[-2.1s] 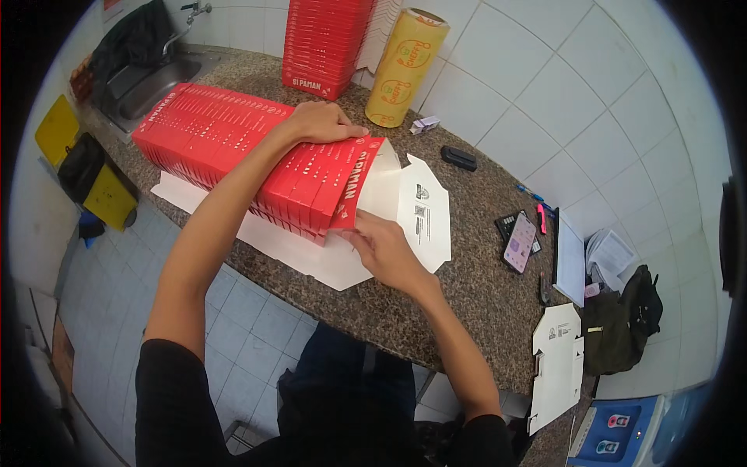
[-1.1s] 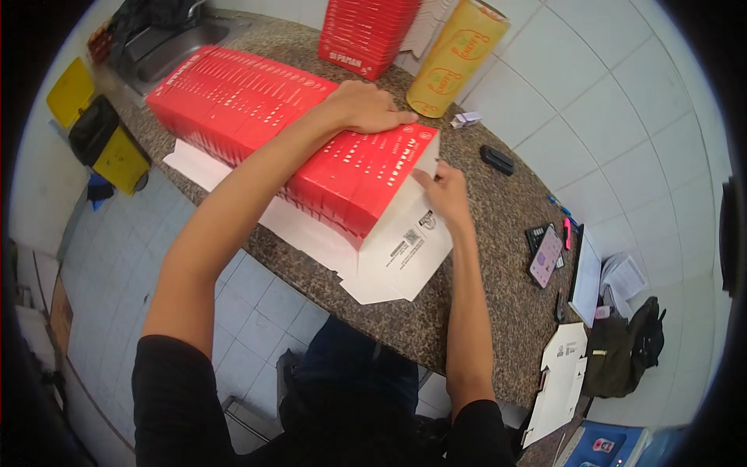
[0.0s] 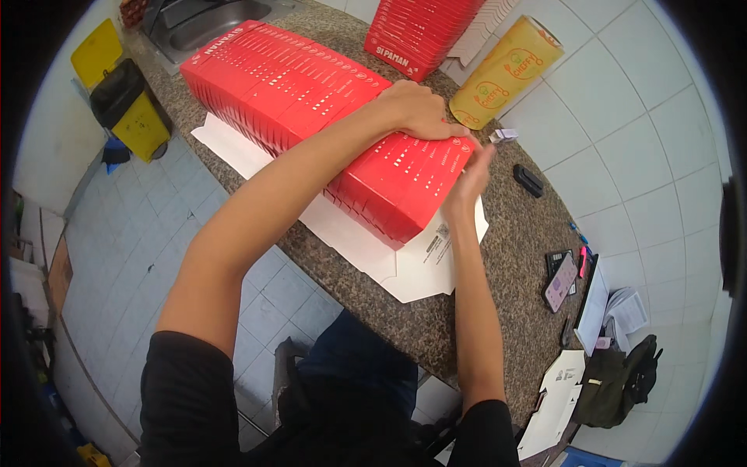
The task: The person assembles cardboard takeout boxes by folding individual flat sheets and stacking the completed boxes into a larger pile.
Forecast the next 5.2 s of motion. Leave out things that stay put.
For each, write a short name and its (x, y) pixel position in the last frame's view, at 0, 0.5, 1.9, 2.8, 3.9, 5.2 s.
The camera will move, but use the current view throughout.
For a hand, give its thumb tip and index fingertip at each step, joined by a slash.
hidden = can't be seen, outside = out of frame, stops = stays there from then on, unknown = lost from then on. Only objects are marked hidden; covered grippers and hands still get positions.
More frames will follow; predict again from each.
red and white takeout box: (437, 222) (464, 211) stops
red and white takeout box: (554, 403) (554, 403) (578, 415) (509, 366) (500, 355) (532, 342)
left hand: (467, 134)/(428, 126) (474, 135)/(428, 120) (520, 441)/(548, 444) (481, 380)/(478, 381) (441, 402)/(453, 405) (539, 348)/(545, 339)
right hand: (495, 144)/(457, 133) (504, 222)/(462, 223) (563, 437)/(567, 435) (494, 412)/(519, 408) (538, 374)/(550, 364) (521, 406)/(558, 396)

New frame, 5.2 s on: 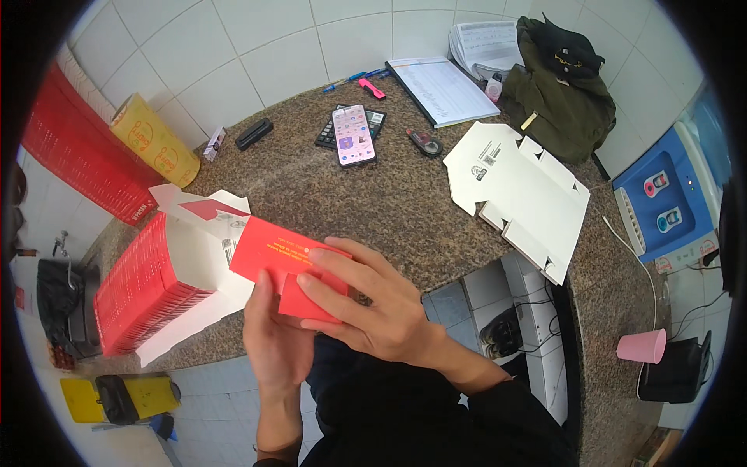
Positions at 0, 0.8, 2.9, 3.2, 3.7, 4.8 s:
red and white takeout box: (271, 259) (251, 255) (314, 367) (301, 353) (307, 339) (323, 347)
left hand: (250, 270)/(281, 240) (279, 298)/(267, 257) (275, 279)/(293, 276) (278, 266)/(290, 266) (281, 248)/(295, 262) (293, 338)/(274, 303)
right hand: (314, 315)/(311, 273) (308, 333)/(304, 286) (328, 310)/(325, 304) (312, 299)/(310, 291) (326, 284)/(321, 274) (366, 302)/(344, 281)

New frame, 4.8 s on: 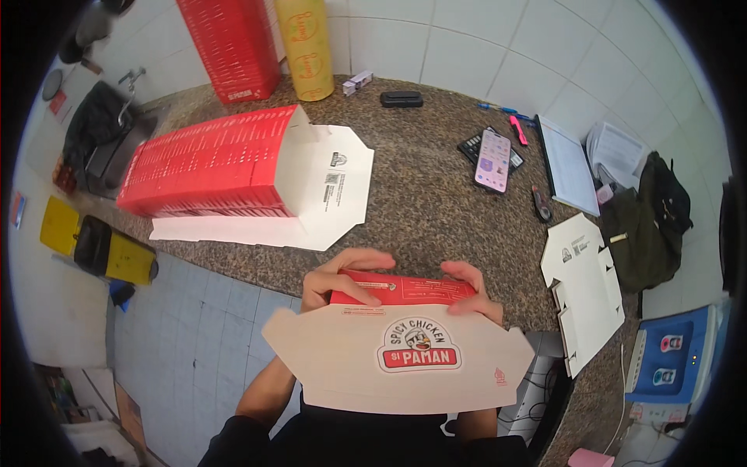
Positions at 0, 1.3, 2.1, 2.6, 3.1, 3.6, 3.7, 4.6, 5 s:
red and white takeout box: (402, 333) (271, 158) (276, 160) (325, 175) (324, 173) (321, 171) stops
left hand: (377, 310)/(381, 269) (311, 102)/(298, 115) (310, 100)/(296, 115) (310, 100)/(296, 114) (311, 98)/(294, 114) (313, 103)/(293, 119) (312, 101)/(291, 118) (299, 100)/(278, 118) (305, 118)/(294, 92)
right hand: (461, 312)/(450, 284) (314, 200)/(301, 195) (308, 201)/(296, 190) (341, 146)/(344, 135) (330, 140)/(329, 138) (342, 85)/(305, 99) (334, 84)/(297, 103) (509, 262)/(525, 254) (566, 343)/(577, 334)

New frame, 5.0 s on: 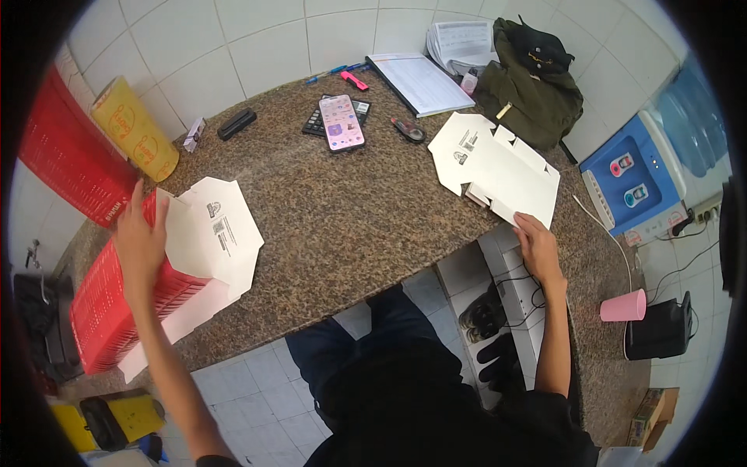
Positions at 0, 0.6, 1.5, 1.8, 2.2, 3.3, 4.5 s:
red and white takeout box: (498, 169) (406, 217) (321, 262) (312, 267) (335, 252) (262, 213) (352, 231)
left hand: (158, 202)/(139, 186) (349, 297)/(328, 242) (336, 264)/(333, 252) (315, 256)/(312, 254) (379, 322)/(369, 304) (295, 245)/(335, 215) (315, 277)/(329, 244)
right hand: (514, 227)/(518, 213) (466, 258)/(461, 252) (386, 258)/(388, 229) (368, 282)/(353, 266) (434, 202)/(444, 178) (341, 285)/(343, 238) (352, 266)/(357, 227)

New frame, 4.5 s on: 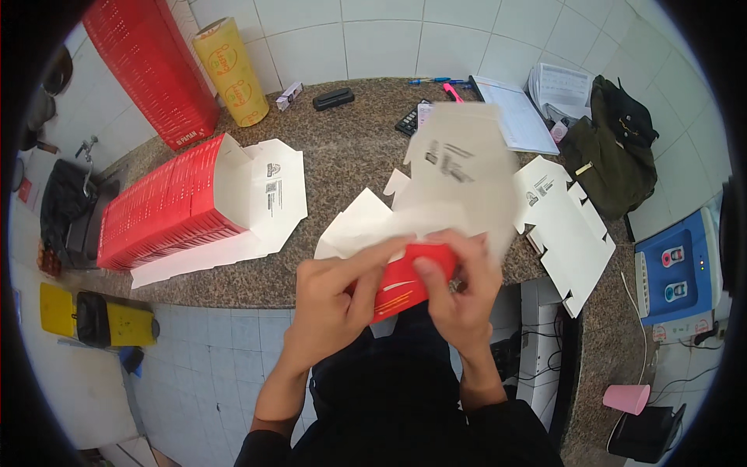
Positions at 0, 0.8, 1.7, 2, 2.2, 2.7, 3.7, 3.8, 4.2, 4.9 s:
red and white takeout box: (420, 233) (316, 281) (377, 348) (385, 346) (367, 327) (380, 256) (369, 266) (358, 259) (337, 229) (286, 172)
left hand: (376, 261)/(401, 235) (322, 256)/(347, 259) (349, 237)/(361, 257) (357, 231)/(369, 249) (354, 225)/(364, 240) (306, 201)/(333, 212) (337, 253)/(323, 233) (317, 235)/(304, 221) (316, 168)/(319, 169) (242, 137)/(235, 146)
right hand: (412, 263)/(430, 230) (399, 293)/(389, 277) (420, 296)/(410, 272) (402, 275)/(399, 267) (389, 261)/(388, 259) (424, 260)/(424, 235) (470, 237)/(443, 219) (466, 242)/(452, 221) (393, 296)/(382, 287) (291, 218)/(277, 214)

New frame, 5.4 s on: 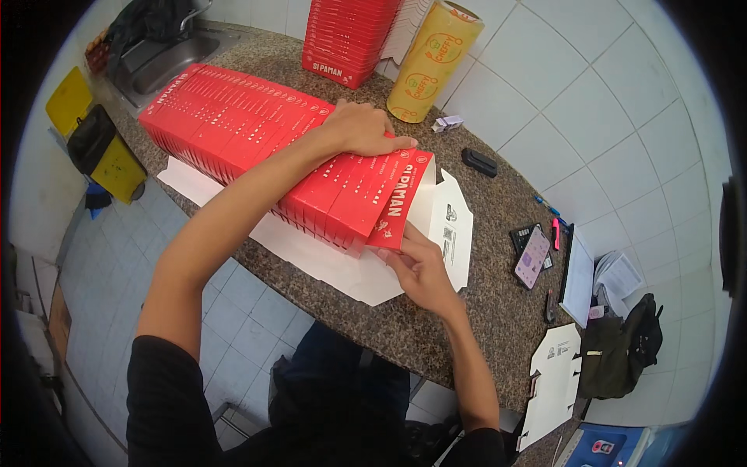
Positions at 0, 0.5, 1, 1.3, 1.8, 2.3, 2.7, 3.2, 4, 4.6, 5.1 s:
red and white takeout box: (418, 210) (417, 214) (407, 213) (405, 214) (401, 222) (404, 223) (404, 222) (406, 215) (433, 255) stops
flat red and white box sheet: (552, 381) (552, 381) (552, 381) (552, 381) (552, 381) (552, 381) (552, 381) (552, 381) (552, 381) (566, 370) (493, 345)
left hand: (413, 146)/(385, 137) (414, 145)/(390, 142) (416, 143)/(389, 137) (416, 143)/(389, 139) (414, 141)/(387, 138) (417, 144)/(389, 140) (413, 142)/(388, 140) (421, 142)/(392, 138) (396, 128)/(369, 131) (400, 209)/(427, 187) (473, 357)/(475, 351)
right hand: (387, 251)/(374, 234) (390, 250)/(379, 235) (367, 240)/(357, 224) (373, 243)/(362, 226) (420, 193)/(425, 173) (403, 182)/(398, 174) (457, 148)/(420, 135) (443, 209)/(405, 207) (532, 393)/(549, 388) (561, 412)/(562, 411) (525, 421)/(535, 414)

